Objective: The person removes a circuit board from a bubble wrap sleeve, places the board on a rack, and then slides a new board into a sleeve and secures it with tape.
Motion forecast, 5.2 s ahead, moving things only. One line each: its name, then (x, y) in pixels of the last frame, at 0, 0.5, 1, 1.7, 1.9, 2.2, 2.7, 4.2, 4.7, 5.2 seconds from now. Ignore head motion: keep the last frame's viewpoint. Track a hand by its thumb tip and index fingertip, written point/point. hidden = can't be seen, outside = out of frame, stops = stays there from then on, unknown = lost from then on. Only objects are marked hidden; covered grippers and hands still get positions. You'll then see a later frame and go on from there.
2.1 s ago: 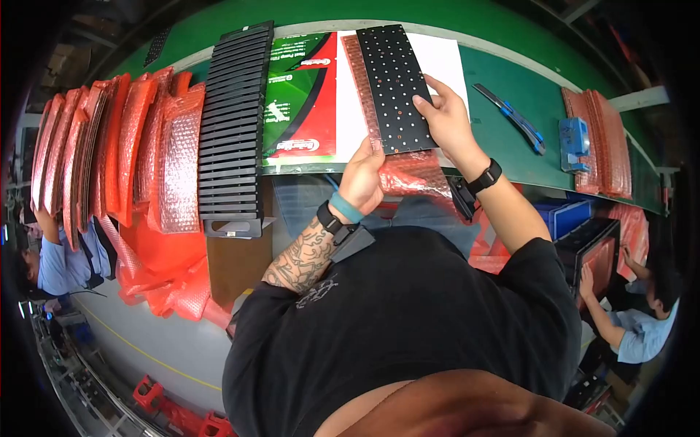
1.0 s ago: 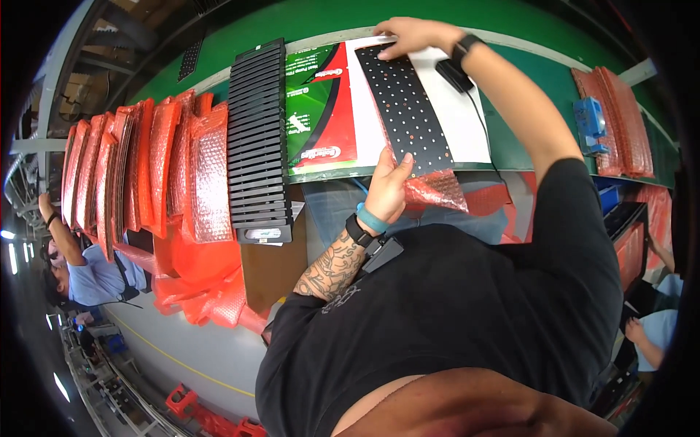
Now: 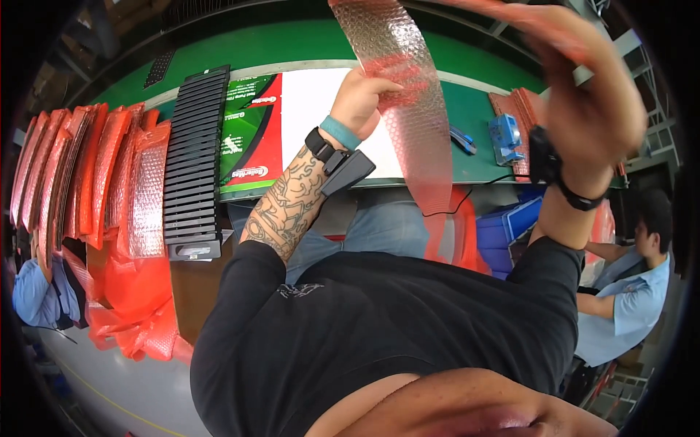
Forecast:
red bubble wrap sleeve: (399, 55) (356, 118) (341, 115) (340, 118) (340, 116) (337, 119) (330, 155) (314, 127) (313, 132) (319, 134)
black circuit board: (159, 69) (159, 69) (159, 69) (159, 69) (159, 69) (159, 69) (218, 42) (335, 108) (334, 120) (346, 120)
left hand: (396, 81)/(405, 64) (357, 124)/(372, 120) (331, 135)/(362, 131) (349, 150)/(362, 149) (351, 151)/(358, 146) (339, 158)/(341, 151) (339, 159)/(343, 150) (320, 158)/(337, 150) (328, 166)/(339, 154) (347, 178)/(340, 158)
right hand: (514, 51)/(512, 14) (379, 130)/(362, 110) (365, 166)/(352, 141) (368, 152)/(361, 135) (371, 151)/(365, 134) (277, 46)/(297, 49) (227, 45)/(240, 42) (350, 124)/(354, 105) (349, 137)/(362, 116) (332, 79)/(332, 68)

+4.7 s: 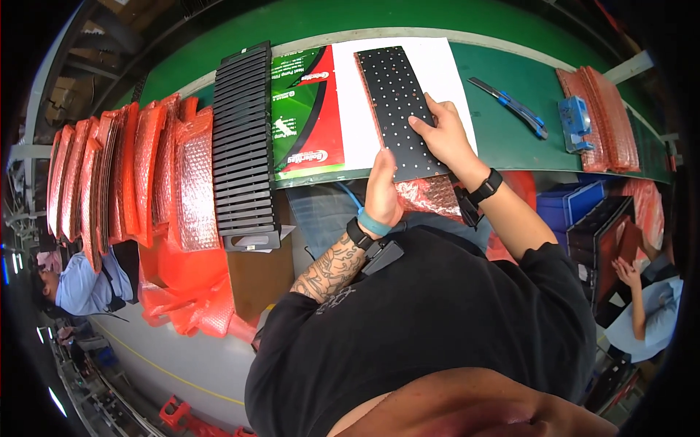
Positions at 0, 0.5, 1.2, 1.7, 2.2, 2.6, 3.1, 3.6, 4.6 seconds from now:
red bubble wrap sleeve: (372, 115) (379, 116) (476, 72) (416, 98) (412, 103) (414, 104) (413, 107) (410, 107) (417, 138)
left hand: (390, 152)/(402, 138) (411, 167)/(403, 143) (467, 79)/(481, 70) (403, 118)/(430, 110) (383, 122)/(425, 120) (413, 132)/(428, 130) (413, 139)/(423, 136) (409, 139)/(422, 133) (394, 156)/(427, 154)
right hand: (412, 118)/(425, 94) (388, 53)/(386, 40) (529, 55)/(522, 37) (436, 154)/(434, 123) (439, 165)/(428, 142) (442, 151)/(436, 128) (439, 146)/(423, 141) (434, 160)/(435, 151) (430, 181)/(440, 183)

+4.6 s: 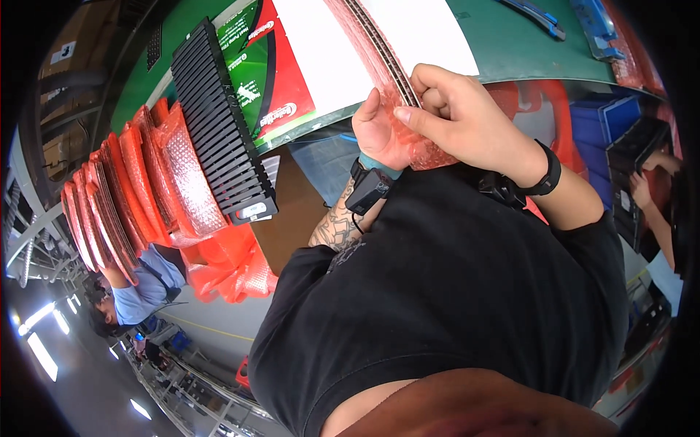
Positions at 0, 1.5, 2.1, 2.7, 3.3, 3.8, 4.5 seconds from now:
red bubble wrap sleeve: (380, 60) (379, 47) (358, 31) (363, 38) (332, 44) (325, 51) (316, 60)
black circuit board: (154, 46) (175, 12) outside outside (335, 32) (335, 36) (282, 53)
left hand: (365, 86)/(405, 73) (394, 91)/(381, 60) (381, 87)/(369, 58) (343, 67)/(365, 57) (349, 70)/(373, 52) unknown
right hand: (401, 112)/(418, 110) (192, 17)/(196, 11) outside outside (393, 36)/(396, 9) (390, 43)/(392, 10) (391, 22)/(380, 12)

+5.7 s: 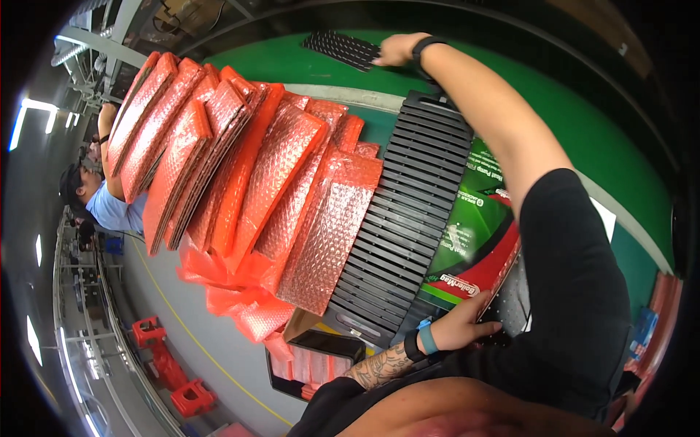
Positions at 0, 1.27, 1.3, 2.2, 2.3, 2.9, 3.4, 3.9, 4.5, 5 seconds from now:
red bubble wrap sleeve: (503, 273) (504, 267) (503, 269) (614, 306) (632, 306) (577, 300) (568, 273) (560, 302) (546, 277) (546, 276)
black circuit board: (514, 295) (520, 285) (520, 286) (639, 319) hidden hidden hidden hidden hidden hidden
black circuit board: (342, 49) (452, 133) (448, 134) (491, 225) (491, 225) (491, 225) (491, 225) (471, 185) (571, 334) (571, 334)
left hand: (497, 328)/(501, 297) (500, 315)/(508, 288) (499, 315)/(508, 288) (577, 299)/(590, 271) (596, 293)/(609, 273) (562, 304)/(578, 307) (553, 308)/(561, 310) (553, 310)/(559, 314) (537, 300)/(557, 300) (538, 303)/(556, 301)
right hand: (369, 67)/(384, 61) (492, 127)/(492, 134) (489, 133)/(491, 136) unknown

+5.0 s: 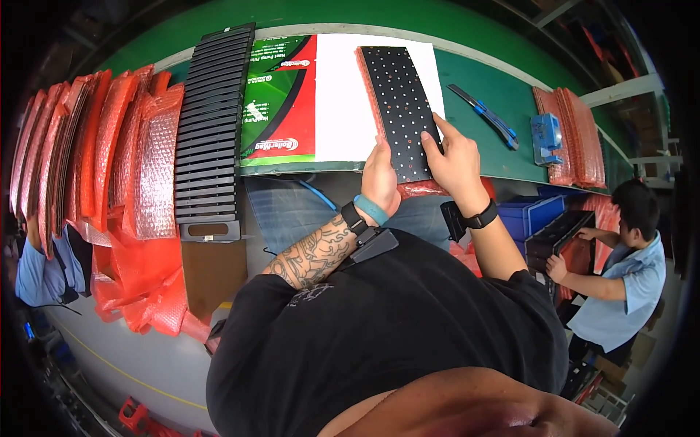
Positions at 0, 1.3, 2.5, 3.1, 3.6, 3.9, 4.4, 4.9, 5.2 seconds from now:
red bubble wrap sleeve: (371, 109) (473, 17) (399, 112) (391, 113) (390, 123) (388, 103) (376, 81) (383, 95) (383, 86)
black circuit board: (401, 111) (609, 77) hidden hidden hidden hidden hidden hidden hidden
blue utility knife: (486, 115) (486, 115) (486, 115) (486, 115) (486, 115) (486, 115) (486, 115) (502, 119) (492, 120)
left hand: (377, 136)/(403, 131) (476, 70)/(482, 43) (393, 139)/(413, 139) (402, 144)/(416, 141) (397, 169)/(404, 170) (391, 145)/(400, 151) (376, 128)/(357, 124) (379, 156)/(373, 143) (381, 151)/(382, 130)

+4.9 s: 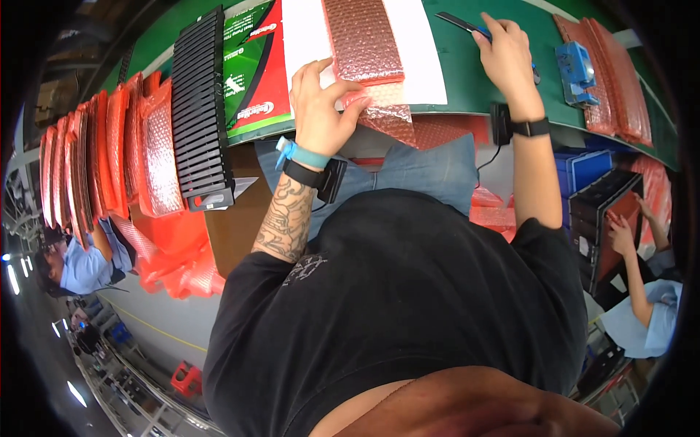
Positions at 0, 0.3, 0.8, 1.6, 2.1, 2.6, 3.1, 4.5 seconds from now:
red bubble wrap sleeve: (362, 38) (362, 29) (366, 24) (352, 12) (352, 12) (352, 12) (352, 12) (358, 25)
blue utility knife: (485, 37) (488, 45) (418, 76) (483, 44) (493, 48) stops
left hand: (362, 103)/(352, 91) (366, 99)/(362, 75) (373, 100)/(363, 70) (356, 121)/(349, 88) (569, 106)/(596, 76) (577, 100)/(599, 69) (571, 98)/(596, 80) (352, 100)/(348, 79)
right hand: (477, 32)/(480, 18) (482, 42)/(480, 28) (400, 83)/(386, 79) (494, 43)/(494, 32) (578, 72)/(577, 83) (587, 91)/(584, 95) (585, 95)/(580, 109) (392, 93)/(393, 49)

